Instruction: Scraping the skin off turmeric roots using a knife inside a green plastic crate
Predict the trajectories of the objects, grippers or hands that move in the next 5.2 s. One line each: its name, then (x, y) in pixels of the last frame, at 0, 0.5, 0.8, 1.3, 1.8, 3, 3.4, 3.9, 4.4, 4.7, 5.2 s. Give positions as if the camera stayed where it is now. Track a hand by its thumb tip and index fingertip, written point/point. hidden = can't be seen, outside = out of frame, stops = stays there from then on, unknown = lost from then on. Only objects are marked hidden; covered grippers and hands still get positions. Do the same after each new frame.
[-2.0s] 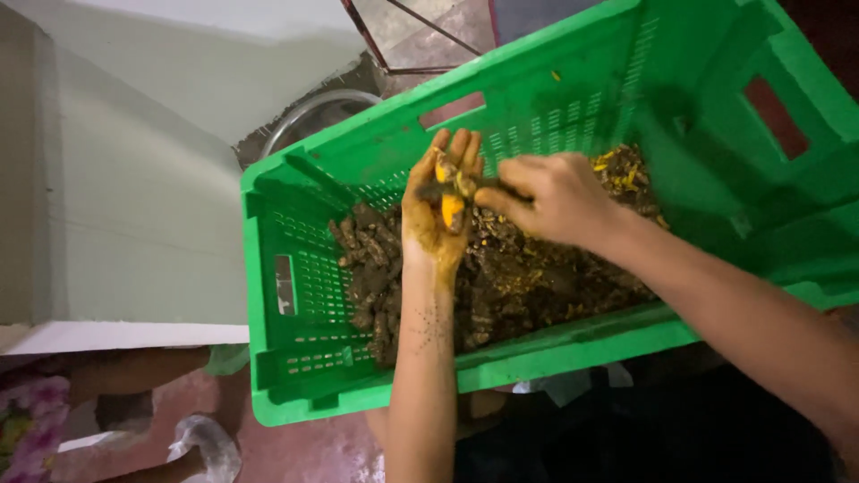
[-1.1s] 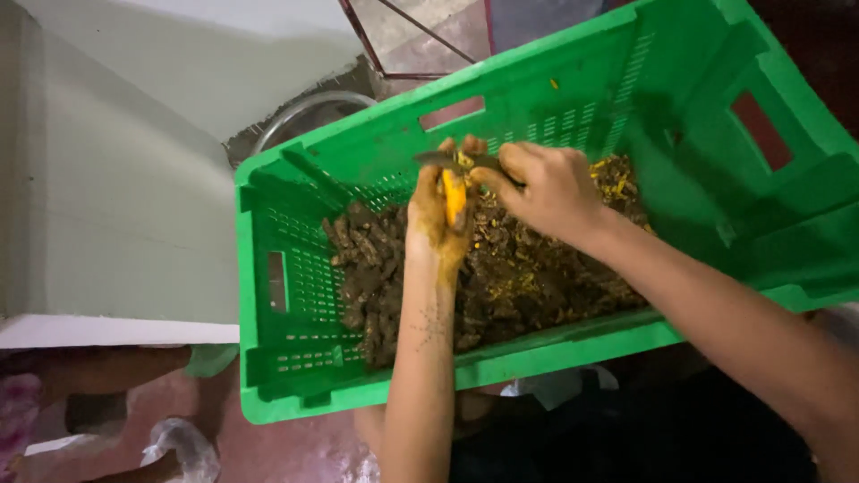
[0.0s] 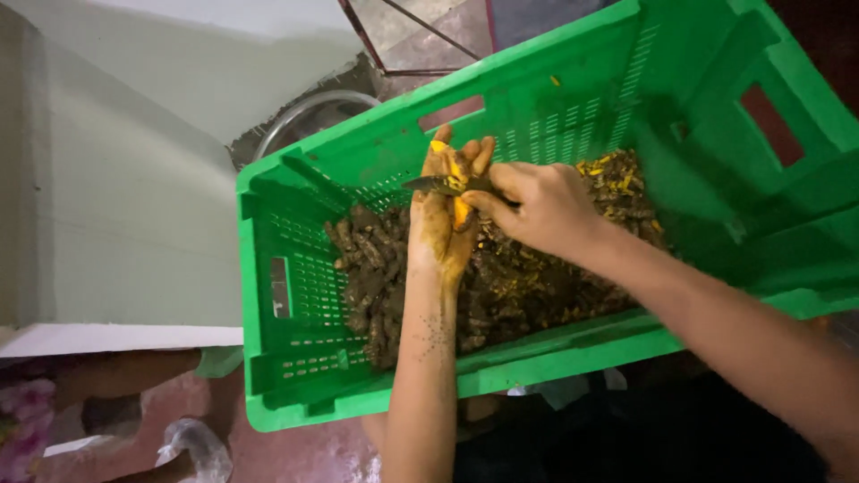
small dark-bladed knife: (467, 186) (467, 173) (481, 164) (498, 162) (482, 196) (519, 131) (502, 176) (535, 135) (494, 185) (502, 177) (526, 152)
curved turmeric root: (456, 182) (463, 192) (472, 194) (489, 176) (468, 167) (492, 172) (490, 160) (492, 172) (480, 167) (484, 167) (500, 178)
left hand: (440, 158)/(446, 130) (457, 160)/(468, 152) (448, 160)/(473, 172) (486, 167)/(487, 144) (449, 163)/(473, 152) (475, 176)/(488, 168) (485, 176)/(493, 160) (477, 163)/(500, 165) (477, 181)/(488, 169) (473, 182)/(491, 189) (484, 180)/(508, 184)
right hand: (464, 197)/(505, 198) (468, 186)/(502, 192) (498, 158)/(518, 188) (518, 150)/(523, 144) (503, 184)/(512, 175) (539, 134)/(543, 129) (522, 163)/(529, 154) (558, 127)/(551, 142) (514, 169)/(518, 158) (521, 162)/(517, 162) (548, 133)/(544, 170)

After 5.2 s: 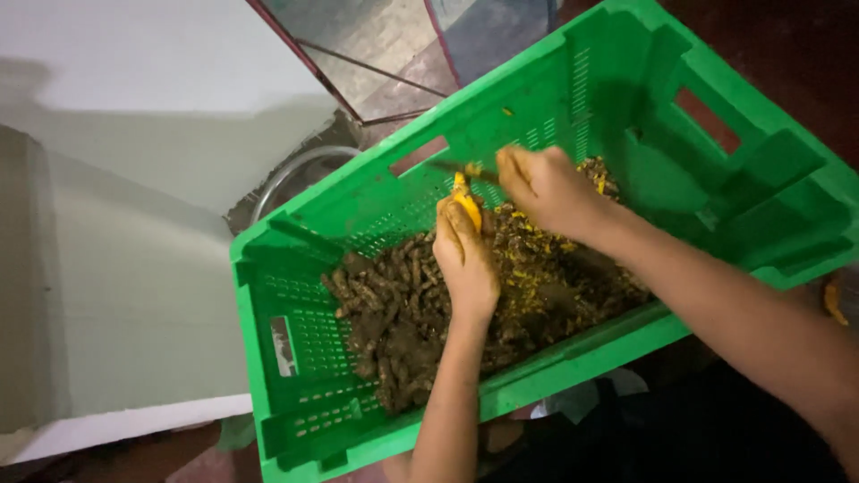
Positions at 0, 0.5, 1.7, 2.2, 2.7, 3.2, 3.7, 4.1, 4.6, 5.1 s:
small dark-bladed knife: (486, 176) (470, 208) (512, 137) (475, 205) (477, 204) (471, 187) (461, 217) (463, 200) (457, 211) (464, 208)
curved turmeric root: (466, 203) (458, 197) (473, 195) (462, 191) (468, 192) (462, 195) (448, 201) (447, 197) (444, 200) (456, 208)
left hand: (451, 207)/(476, 207) (461, 214)/(474, 220) (477, 212)/(466, 197) (454, 213)/(475, 231) (469, 212)/(479, 220) (458, 208)/(477, 220) (433, 200)/(456, 217) (435, 209)/(449, 217) (437, 198)/(454, 224) (449, 207)/(464, 221)
right hand: (501, 156)/(506, 189) (486, 192)/(486, 187) (528, 125)/(534, 152) (487, 188)/(503, 196) (488, 187)/(499, 199) (489, 171)/(498, 177) (476, 202)/(490, 210) (479, 187)/(489, 191) (474, 200)/(483, 199) (478, 197)/(491, 189)

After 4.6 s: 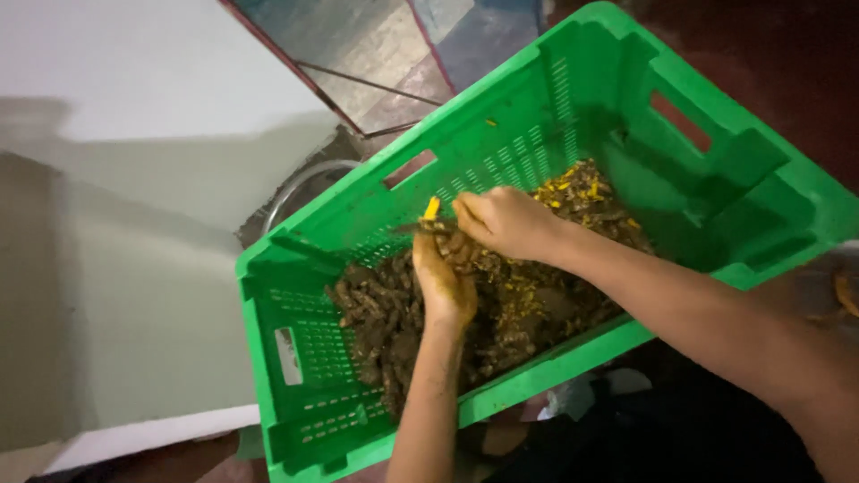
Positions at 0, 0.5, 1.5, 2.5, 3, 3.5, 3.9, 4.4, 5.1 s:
small dark-bladed knife: (443, 227) (453, 223) (451, 225) (472, 216) (474, 211) (459, 226) (446, 233) (446, 275) (445, 234)
curved turmeric root: (431, 217) (444, 224) (444, 224) (454, 233) (451, 230) (441, 237) (433, 239) (423, 240) (440, 219)
left hand: (425, 216)/(441, 239) (438, 223)/(452, 235) (441, 226)/(454, 245) (439, 220)/(452, 196) (437, 215)/(454, 186) (428, 225)/(435, 192) (422, 234)/(428, 202) (410, 232)/(418, 197) (423, 225)/(427, 198)
right hand: (458, 216)/(468, 214) (465, 212)/(478, 203) (464, 208)/(474, 209) (486, 223)/(482, 208) (487, 220)/(480, 208) (472, 234)/(466, 220) (465, 246)/(454, 226) (460, 284)/(463, 273) (463, 250)/(459, 247)

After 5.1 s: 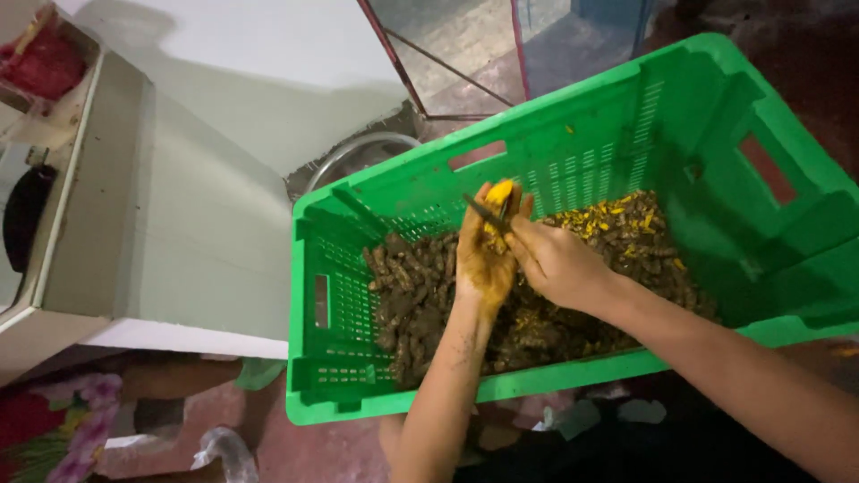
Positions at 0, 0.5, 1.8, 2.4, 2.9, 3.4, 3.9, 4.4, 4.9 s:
small dark-bladed knife: (499, 224) (503, 226) (524, 191) (545, 174) (524, 188) (507, 211) (482, 240) (499, 225) (499, 232)
curved turmeric root: (498, 209) (504, 224) (512, 197) (508, 204) (505, 214) (481, 214) (480, 213) (488, 216) (491, 220)
left hand: (482, 210)/(490, 186) (484, 215)/(513, 181) (492, 207)/(506, 176) (490, 209)/(504, 161) (494, 202)/(507, 174) (416, 219)/(473, 182) (421, 217)/(475, 185) (411, 225)/(481, 187) (406, 226)/(477, 181)
right hand: (513, 242)/(509, 239) (513, 236)/(514, 247) (534, 218)/(546, 206) (530, 193)/(549, 162) (534, 199)/(541, 186) (511, 234)/(511, 217) (496, 256)/(487, 237) (512, 243)/(504, 230) (513, 243)/(501, 229)

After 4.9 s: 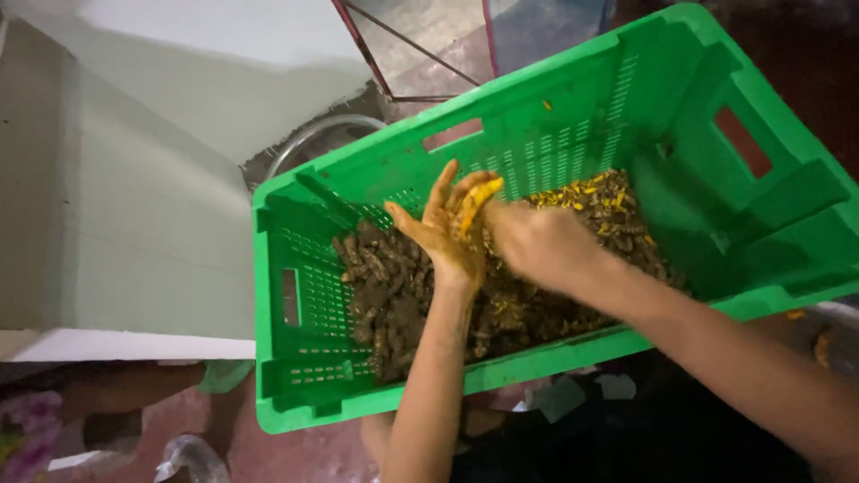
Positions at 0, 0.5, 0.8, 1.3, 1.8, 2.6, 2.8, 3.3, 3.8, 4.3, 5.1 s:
small dark-bladed knife: (483, 215) (471, 239) (466, 227) (527, 169) (499, 179) (483, 196) (484, 211) (472, 230) (469, 225) (467, 239) (479, 223)
left hand: (384, 210)/(458, 161) (400, 211)/(443, 166) (394, 209)/(435, 169) (421, 188)/(471, 157) (443, 180)/(481, 166) (401, 206)/(476, 177) (392, 209)/(466, 172) (383, 212)/(452, 180) (393, 203)/(455, 179) (384, 201)/(450, 172) (401, 188)/(466, 160)
right hand: (499, 226)/(485, 212) (484, 263)/(475, 247) (481, 246)/(466, 227) (509, 187)/(507, 196) (513, 194)/(511, 188) (501, 216)/(491, 203) (496, 222)/(487, 215) (492, 246)/(480, 231) (484, 243)/(472, 226) (483, 251)/(469, 236) (485, 237)/(479, 233)

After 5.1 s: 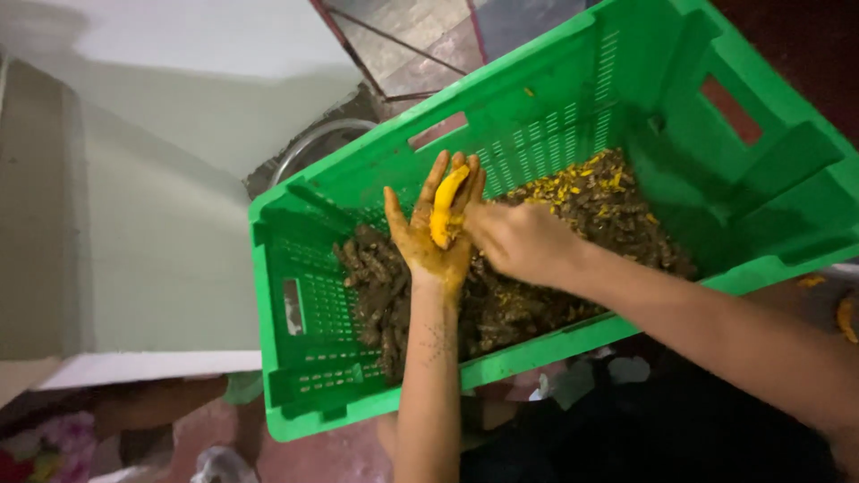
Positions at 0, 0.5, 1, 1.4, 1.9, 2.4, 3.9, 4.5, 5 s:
small dark-bladed knife: (463, 217) (460, 242) (458, 251) (465, 251) (466, 211) (455, 226) (449, 249) (451, 237) (464, 215)
curved turmeric root: (444, 204) (445, 207) (450, 210) (462, 208) (463, 207) (445, 225) (419, 226) stops
left hand: (382, 191)/(445, 156) (405, 186)/(448, 162) (433, 189)/(450, 174) (460, 187)/(472, 172) (445, 184)/(457, 166) (429, 190)/(423, 168) (396, 203)/(393, 189) (394, 200)/(390, 183) (406, 202)/(410, 219)
right hand: (470, 231)/(465, 228) (474, 259)/(469, 249) (475, 255)/(454, 240) (477, 259)/(466, 252) (481, 221)/(470, 205) (475, 235)/(454, 214) (471, 257)/(456, 235) (467, 248)/(462, 231) (472, 227)/(473, 209)

